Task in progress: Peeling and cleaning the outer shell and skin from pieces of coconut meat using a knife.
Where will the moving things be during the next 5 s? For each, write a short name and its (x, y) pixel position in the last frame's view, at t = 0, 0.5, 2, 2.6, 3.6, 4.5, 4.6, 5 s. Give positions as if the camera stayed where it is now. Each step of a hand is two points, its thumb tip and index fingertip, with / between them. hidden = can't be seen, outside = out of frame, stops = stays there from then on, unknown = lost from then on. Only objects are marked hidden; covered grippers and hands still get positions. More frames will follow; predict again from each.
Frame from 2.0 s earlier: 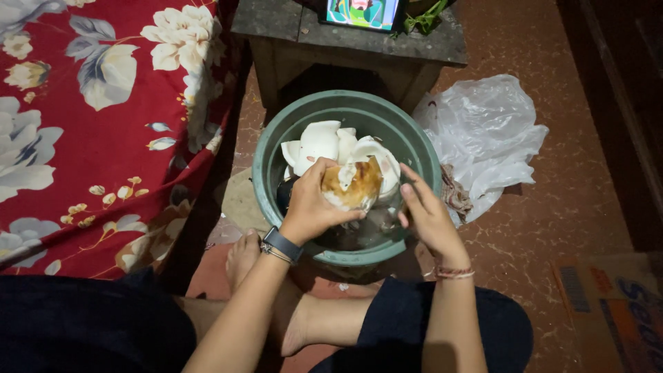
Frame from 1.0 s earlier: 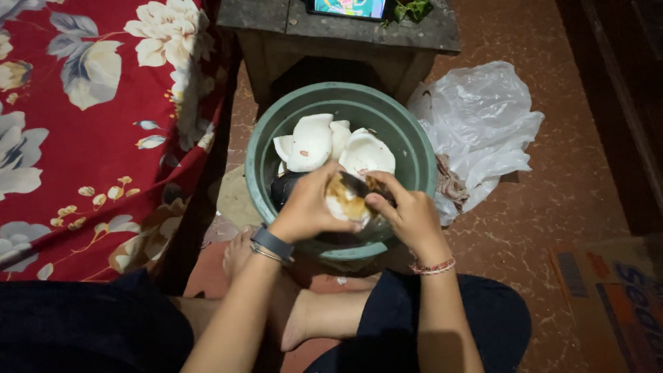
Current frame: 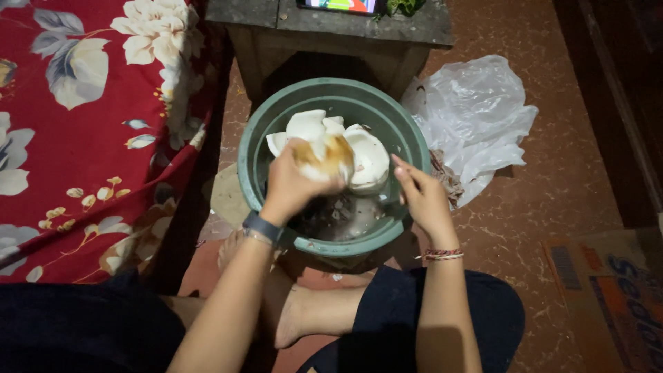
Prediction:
peeled coconut piece with tan patch: (324, 159) (369, 109) (351, 123) stops
knife with wooden handle: hidden hidden (392, 174) (390, 169) (388, 177) (392, 165) (388, 168) (401, 163)
whole brown and black coconut: (274, 187) (274, 187) (313, 203) (317, 207) (280, 141) (306, 152) (314, 154) (341, 156)
left hand: (342, 182)/(313, 152) (367, 133)/(365, 103) (325, 226)/(303, 194) (331, 233)/(328, 183) (286, 138)/(282, 109) (332, 196)/(307, 126) (337, 203)/(319, 132) (351, 205)/(326, 125)
right hand: (397, 171)/(394, 159) (404, 169)/(402, 166) (383, 179)/(393, 176) (383, 178)/(392, 173) (375, 187)/(383, 179) (386, 164)/(378, 159) (383, 165)/(373, 160) (391, 168)/(386, 179)

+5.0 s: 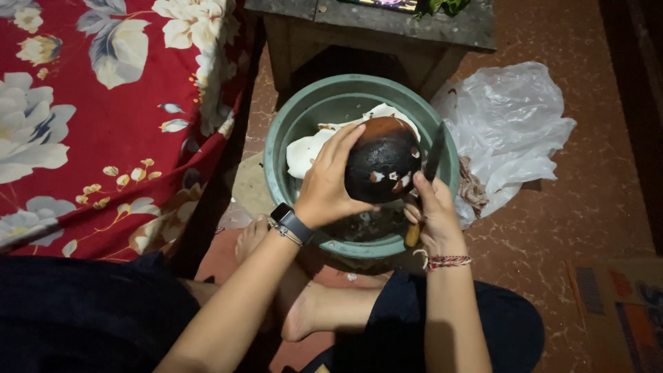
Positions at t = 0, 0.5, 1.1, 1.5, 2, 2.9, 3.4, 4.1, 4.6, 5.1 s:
knife with wooden handle: (430, 169) (433, 170) (420, 167) (435, 168) (420, 165) (395, 167) (374, 191) (370, 196) (371, 197) (366, 196)
whole brown and black coconut: (381, 160) (376, 171) (374, 168) (382, 150) (340, 152) (343, 151) (333, 150) (329, 152) (324, 151) (320, 148)
left hand: (377, 208)/(361, 124) (361, 203)/(356, 145) (364, 211)/(355, 132) (348, 155)/(338, 122) (309, 143)/(324, 146) (309, 133)/(325, 130) (310, 132)/(317, 122) (309, 134)/(315, 128) (317, 137)/(313, 127) (311, 139)/(306, 119)
right hand: (419, 173)/(412, 183) (421, 186)/(414, 162) (391, 185)/(406, 155) (412, 174)/(414, 175) (389, 184)/(402, 150) (392, 178)/(390, 155) (381, 205)/(388, 171) (382, 208)/(380, 187) (377, 207)/(384, 195) (373, 208)/(373, 191)

